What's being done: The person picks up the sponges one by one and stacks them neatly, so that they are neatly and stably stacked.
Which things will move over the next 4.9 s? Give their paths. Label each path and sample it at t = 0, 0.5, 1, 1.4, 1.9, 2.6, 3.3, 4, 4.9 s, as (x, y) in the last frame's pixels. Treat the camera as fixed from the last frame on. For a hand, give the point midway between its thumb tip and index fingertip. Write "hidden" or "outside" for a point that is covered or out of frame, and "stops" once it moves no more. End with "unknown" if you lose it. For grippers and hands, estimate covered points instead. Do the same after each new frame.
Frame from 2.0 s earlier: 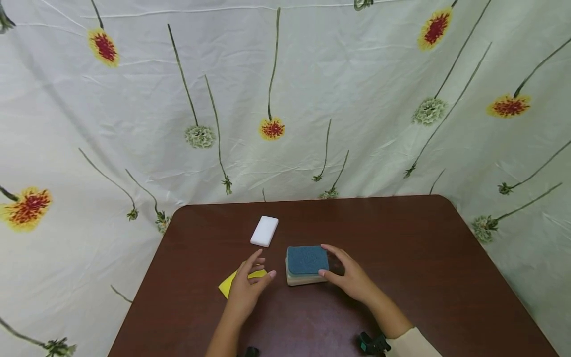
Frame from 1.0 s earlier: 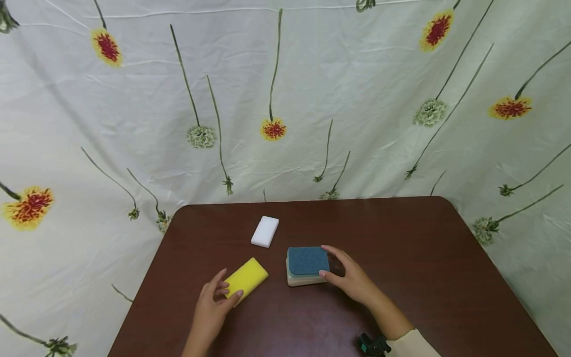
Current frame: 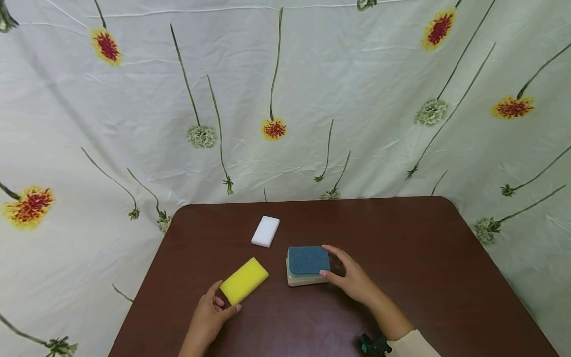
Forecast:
yellow sponge: (244, 281) (244, 281) (243, 280) (242, 275) (246, 268) (260, 258) (292, 252) (306, 254) (309, 255)
left hand: (221, 292) (219, 293) (219, 289) (217, 283) (219, 274) (231, 263) (261, 255) (276, 254) (278, 254)

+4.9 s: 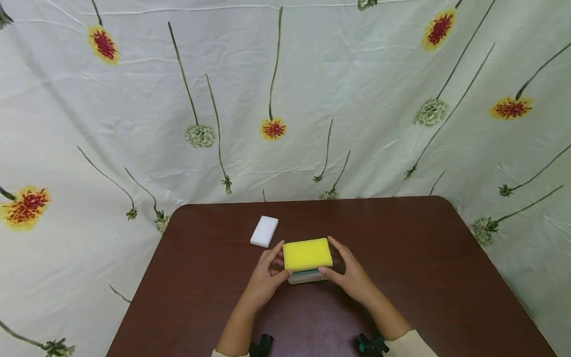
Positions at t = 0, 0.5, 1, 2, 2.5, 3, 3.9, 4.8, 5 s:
left hand: (277, 254) (278, 254) (277, 254) (263, 244) (254, 240) (251, 238) stops

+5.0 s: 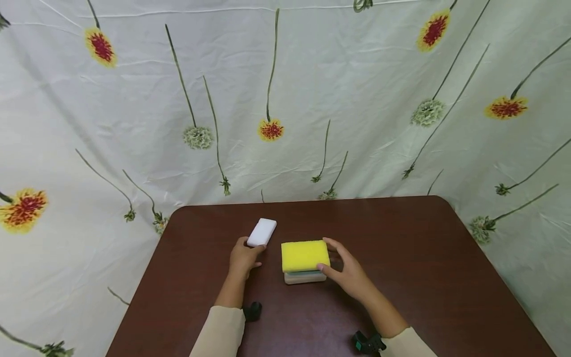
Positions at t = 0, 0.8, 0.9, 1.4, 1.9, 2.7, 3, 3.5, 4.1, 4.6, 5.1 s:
white sponge: (261, 234) (261, 234) (261, 234) (259, 235) (259, 234) (273, 231) (285, 236) (299, 243) (304, 248) stops
left hand: (246, 241) (243, 242) (243, 242) (241, 243) (240, 241) (249, 236) (260, 239) (273, 244) (278, 248) stops

